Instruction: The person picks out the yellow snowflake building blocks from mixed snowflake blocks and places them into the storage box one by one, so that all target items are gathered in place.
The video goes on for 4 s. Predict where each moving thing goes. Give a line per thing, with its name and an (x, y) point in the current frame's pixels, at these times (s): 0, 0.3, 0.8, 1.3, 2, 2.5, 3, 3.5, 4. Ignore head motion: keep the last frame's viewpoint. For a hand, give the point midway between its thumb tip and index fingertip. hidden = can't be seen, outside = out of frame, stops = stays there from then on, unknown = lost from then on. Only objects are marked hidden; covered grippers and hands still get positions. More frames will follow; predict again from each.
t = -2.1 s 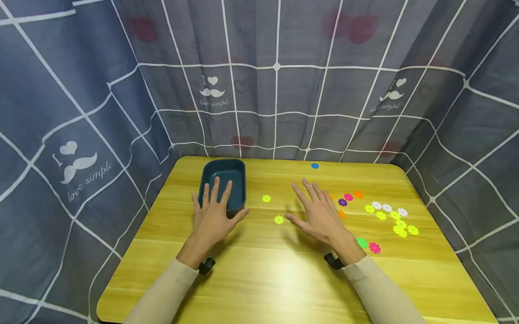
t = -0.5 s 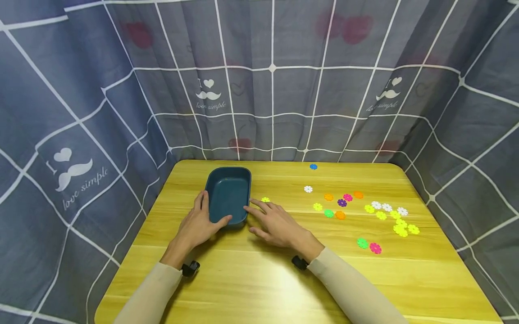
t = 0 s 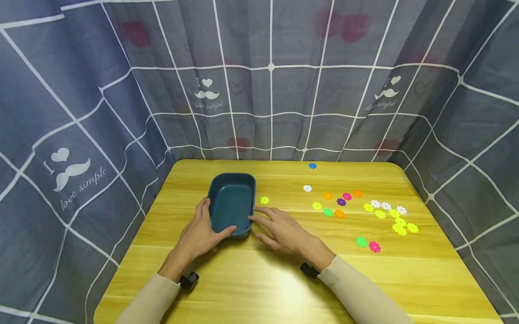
right hand: (250, 229) (253, 231) (260, 217) (264, 202) (261, 203) (262, 205) stops

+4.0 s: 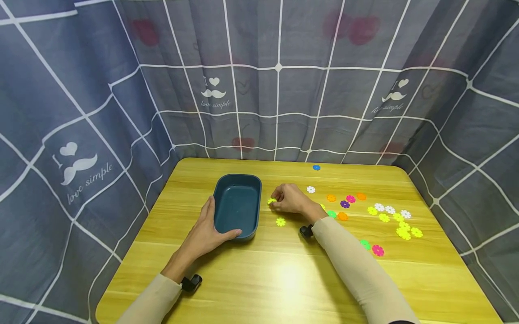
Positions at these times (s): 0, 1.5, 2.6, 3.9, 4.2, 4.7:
yellow snowflake block: (271, 201) (268, 183) (250, 180) (231, 181) (227, 181) (232, 193)
right hand: (269, 204) (266, 185) (246, 181) (227, 183) stops

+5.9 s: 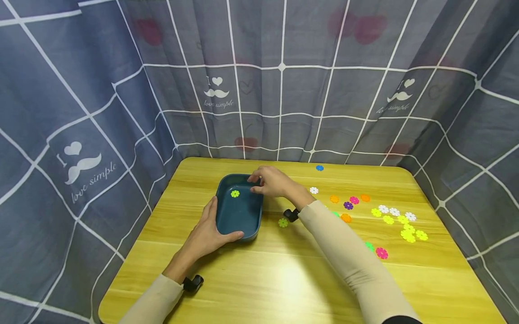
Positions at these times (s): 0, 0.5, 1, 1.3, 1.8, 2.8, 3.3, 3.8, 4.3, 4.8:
right hand: (247, 187) (257, 192) (267, 198) (272, 204) (277, 214) (279, 226) stops

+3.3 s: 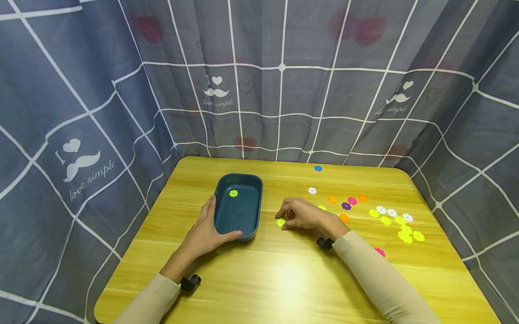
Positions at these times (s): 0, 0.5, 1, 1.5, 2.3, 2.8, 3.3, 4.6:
yellow snowflake block: (281, 222) (280, 222) (280, 222) (280, 222) (279, 216) (278, 212) (277, 207) (266, 194)
right hand: (277, 225) (277, 226) (279, 226) (277, 226) (278, 221) (276, 217) (275, 211) (262, 196)

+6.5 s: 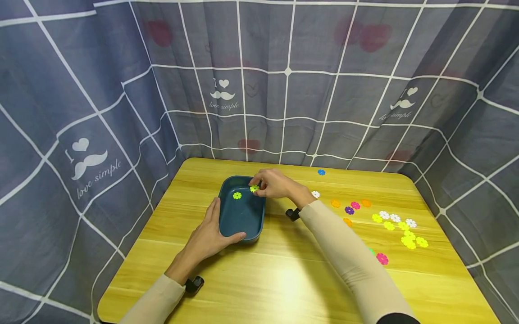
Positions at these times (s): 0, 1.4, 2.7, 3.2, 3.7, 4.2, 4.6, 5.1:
right hand: (250, 191) (242, 190) (246, 190) (251, 191) (263, 196) (281, 201) (300, 205) (321, 211)

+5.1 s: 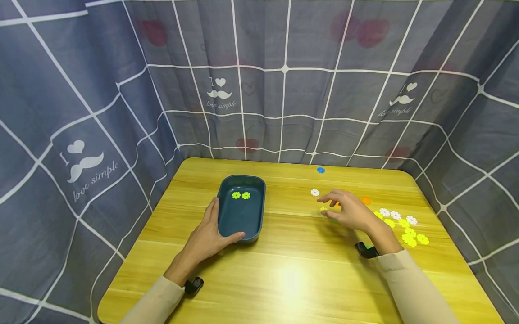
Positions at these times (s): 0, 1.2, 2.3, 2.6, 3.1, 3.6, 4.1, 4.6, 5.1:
yellow snowflake block: (411, 242) (411, 242) (407, 241) (407, 241) (406, 240) (399, 235) (391, 229) (378, 222) (366, 215)
right hand: (320, 210) (402, 235) (407, 244) (407, 245) (407, 244) (398, 239) (389, 233) (376, 226) (364, 220)

